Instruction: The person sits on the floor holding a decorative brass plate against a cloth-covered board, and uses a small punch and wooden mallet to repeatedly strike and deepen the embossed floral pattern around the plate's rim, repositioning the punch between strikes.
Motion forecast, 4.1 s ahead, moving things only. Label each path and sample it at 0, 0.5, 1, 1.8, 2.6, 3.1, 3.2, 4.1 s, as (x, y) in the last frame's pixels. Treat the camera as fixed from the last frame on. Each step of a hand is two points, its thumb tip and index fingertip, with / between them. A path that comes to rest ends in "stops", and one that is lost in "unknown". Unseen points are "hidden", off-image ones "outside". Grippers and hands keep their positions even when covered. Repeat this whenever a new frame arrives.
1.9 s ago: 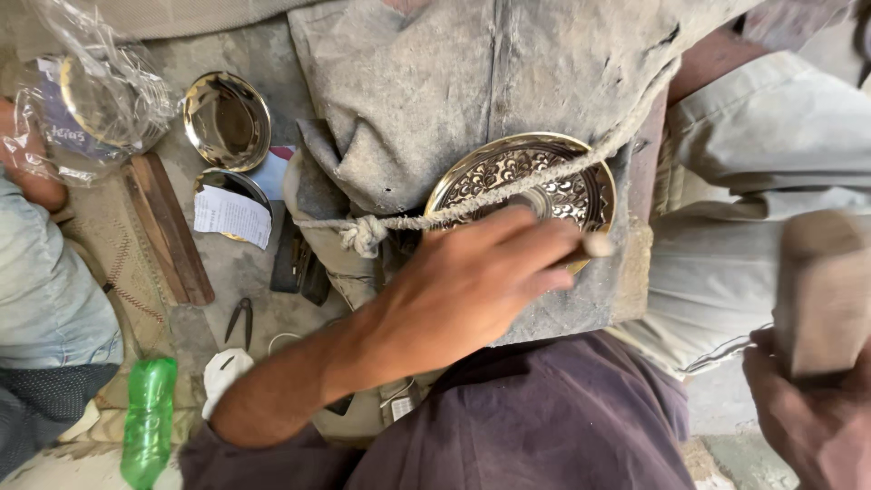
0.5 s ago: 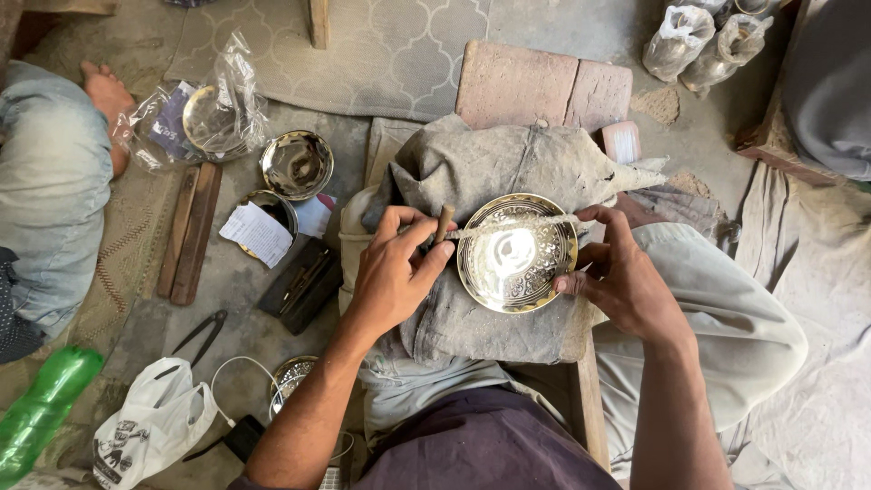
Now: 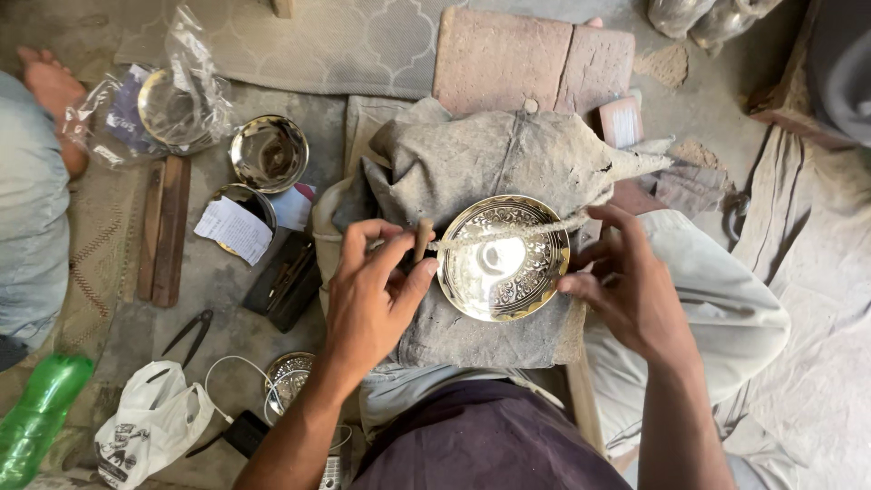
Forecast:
small punch tool: (422, 241) (576, 258) (592, 280) (604, 321) (563, 274) (559, 281) (564, 292) (590, 342)
wooden mallet bar: hidden hidden (771, 435) (770, 452) (725, 271) (683, 326) (743, 306) (733, 472)
left hand: (433, 264)/(424, 231) (578, 299)/(580, 251) (582, 314)/(591, 281) (570, 319)/(609, 308) (563, 312)/(556, 274) (560, 316)/(550, 283) (563, 321)/(561, 290) (551, 341)/(588, 330)
right hand: (566, 282)/(595, 219) (565, 393)/(590, 365) (704, 445)/(725, 414) (715, 440)/(723, 441) (745, 360)/(745, 369) (738, 394)/(741, 390) (734, 417)/(739, 410) (696, 471)/(696, 447)

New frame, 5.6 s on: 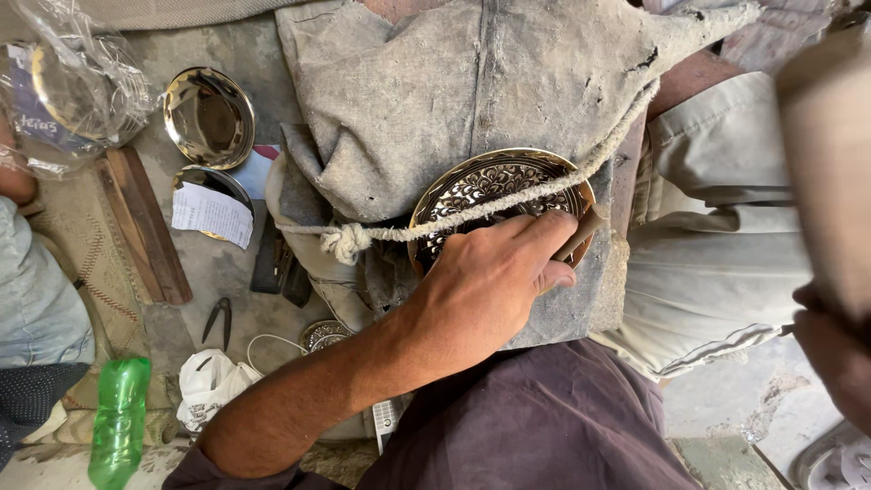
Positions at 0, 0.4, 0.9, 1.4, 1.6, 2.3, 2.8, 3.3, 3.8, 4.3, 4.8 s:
small punch tool: (580, 234) (615, 292) (620, 342) (622, 294) (623, 307) (612, 272) (600, 253) (589, 239) (523, 210) (391, 205) (403, 238)
wooden mallet bar: (830, 177) (828, 351) (789, 417) (784, 402) (796, 377) (773, 314) (798, 270) (723, 257) (709, 265) (665, 106) (786, 136)
left hand: (569, 274)/(562, 239) (570, 289)/(621, 277) (587, 313)/(645, 321) (575, 298)/(614, 281) (574, 286)/(618, 288) (564, 275)/(603, 253) (561, 272)/(568, 246) (563, 276)/(554, 254) (549, 270)/(553, 241) (399, 231)/(378, 200) (429, 262)/(412, 223)
right hand: (785, 302)/(785, 297) (758, 363)/(767, 361) (713, 383)/(754, 389) (712, 382)/(755, 380) (729, 395)/(756, 388) (724, 357)/(751, 349) (724, 351)/(744, 330) (762, 317)/(765, 287) (733, 326)/(759, 282) (593, 184)/(643, 127) (665, 237)/(734, 185)

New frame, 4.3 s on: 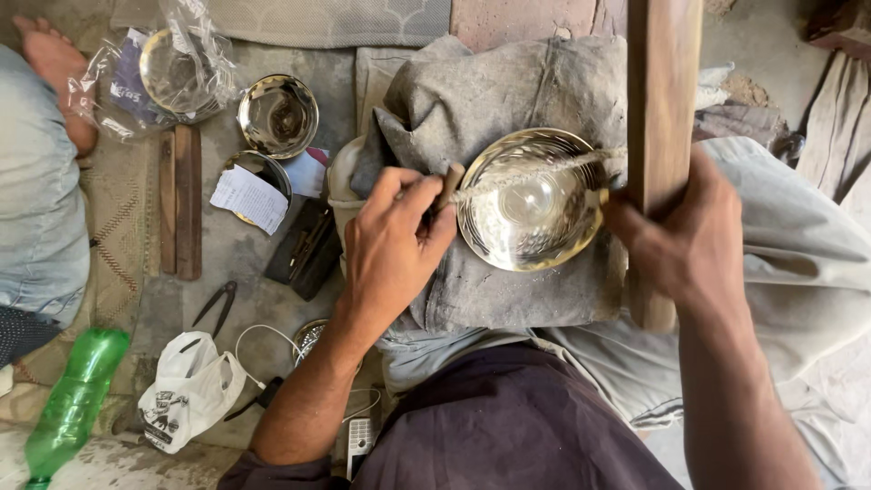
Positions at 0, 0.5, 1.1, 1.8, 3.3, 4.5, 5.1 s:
small punch tool: (449, 188) (467, 199) (649, 218) (665, 268) (482, 181) (635, 209) (625, 212)
wooden mallet bar: (661, 150) (744, 184) (856, 296) (801, 317) (558, 258) (793, 249) (811, 195)
left hand: (451, 210)/(440, 182) (484, 221)/(476, 190) (639, 256)/(660, 203) (617, 257)/(666, 249) (529, 190)/(496, 167) (632, 246)/(638, 200) (621, 243)/(624, 209)
right hand: (605, 201)/(644, 166) (656, 253)/(708, 222) (783, 344)/(811, 335) (769, 366)/(801, 358) (602, 269)/(592, 224) (713, 307)/(768, 277) (797, 279)/(812, 229)

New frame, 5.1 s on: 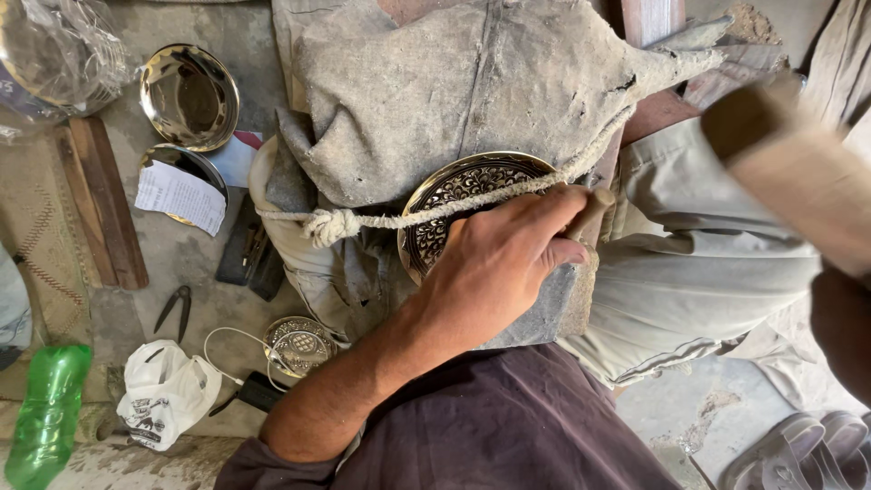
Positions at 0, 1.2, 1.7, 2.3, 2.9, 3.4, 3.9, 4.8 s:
small punch tool: (588, 215) (551, 212) (588, 250) (610, 284) (598, 259) (561, 230) (600, 319) (595, 293)
wooden mallet bar: (803, 177) (769, 135) (840, 222) (807, 334) (722, 263) (781, 180) (709, 340) (731, 352)
left hand: (583, 252)/(586, 213) (565, 247)/(546, 211) (576, 280)/(591, 245) (581, 290)/(619, 277) (572, 277)/(583, 250) (563, 276)/(547, 243) (559, 293)/(612, 298) (553, 303)/(594, 283)
right hand: (776, 273)/(799, 218) (806, 224)/(789, 164) (788, 307)/(786, 259) (753, 342)/(767, 299) (747, 311)/(759, 269) (745, 272)/(749, 230) (721, 337)/(742, 326) (685, 348)/(687, 353)

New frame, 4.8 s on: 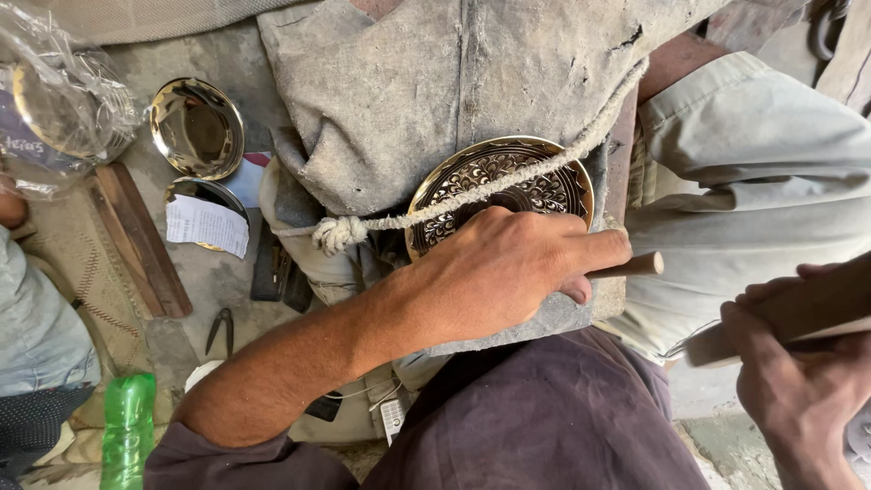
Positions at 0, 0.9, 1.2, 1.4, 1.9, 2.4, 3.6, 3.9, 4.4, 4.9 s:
small punch tool: (629, 267) (582, 230) (591, 249) (615, 314) (607, 324) (612, 291) (598, 253) (594, 242) (577, 248) (377, 217)
wooden mallet bar: (796, 310) (815, 196) (717, 257) (740, 349) (756, 386) (785, 357) (782, 285) (717, 271) (691, 268) (615, 140)
left hand: (583, 283)/(626, 256) (565, 265)/(561, 240) (564, 275)/(587, 245) (565, 276)/(625, 287) (580, 299)/(620, 304) (568, 280)/(606, 272) (559, 262)/(590, 239) (553, 263)/(560, 247) (550, 269)/(547, 252) (400, 236)/(372, 202)
right hand: (741, 311)/(745, 317) (753, 278)/(768, 244) (759, 303)/(770, 271) (737, 323)/(776, 312) (701, 352)/(763, 355) (711, 347)/(746, 342) (701, 336)/(736, 318) (703, 336)/(743, 295) (730, 337)/(745, 290) (592, 230)/(615, 165)

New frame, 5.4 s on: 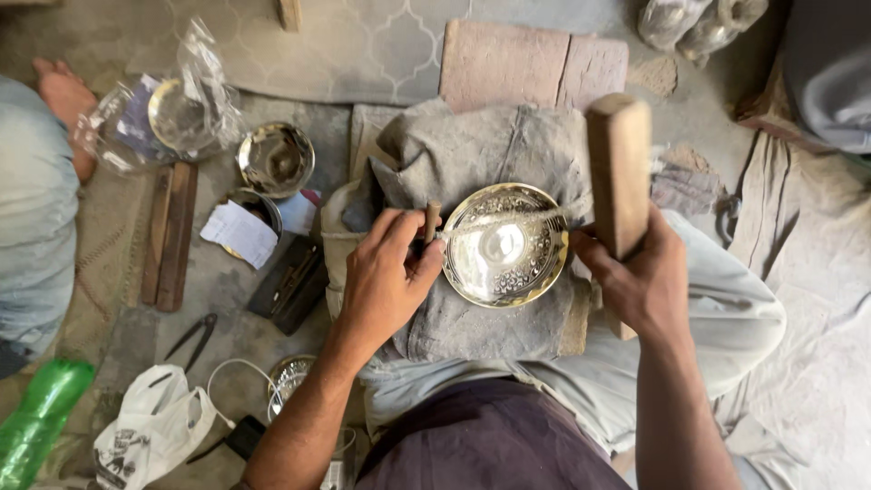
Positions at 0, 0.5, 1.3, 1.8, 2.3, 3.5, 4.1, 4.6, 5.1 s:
small punch tool: (431, 223) (584, 267) (608, 340) (603, 323) (592, 298) (536, 244) (549, 242) (547, 248) (549, 253)
wooden mallet bar: (619, 191) (747, 332) (777, 407) (733, 377) (680, 339) (740, 273) (647, 228) (670, 231) (718, 251)
left hand: (440, 245)/(427, 224) (577, 298)/(587, 252) (573, 317)/(626, 323) (572, 308)/(617, 309) (546, 299)/(601, 282) (542, 271)/(533, 240) (556, 273)/(549, 245) (555, 277)/(549, 251) (552, 283)/(544, 258)
right hand: (580, 237)/(601, 217) (676, 369)/(722, 326) (706, 415)/(738, 413) (707, 399)/(728, 391) (686, 377)/(707, 350) (713, 341)/(729, 312) (717, 264)/(706, 225) (714, 278)/(709, 249) (706, 291)/(698, 261)

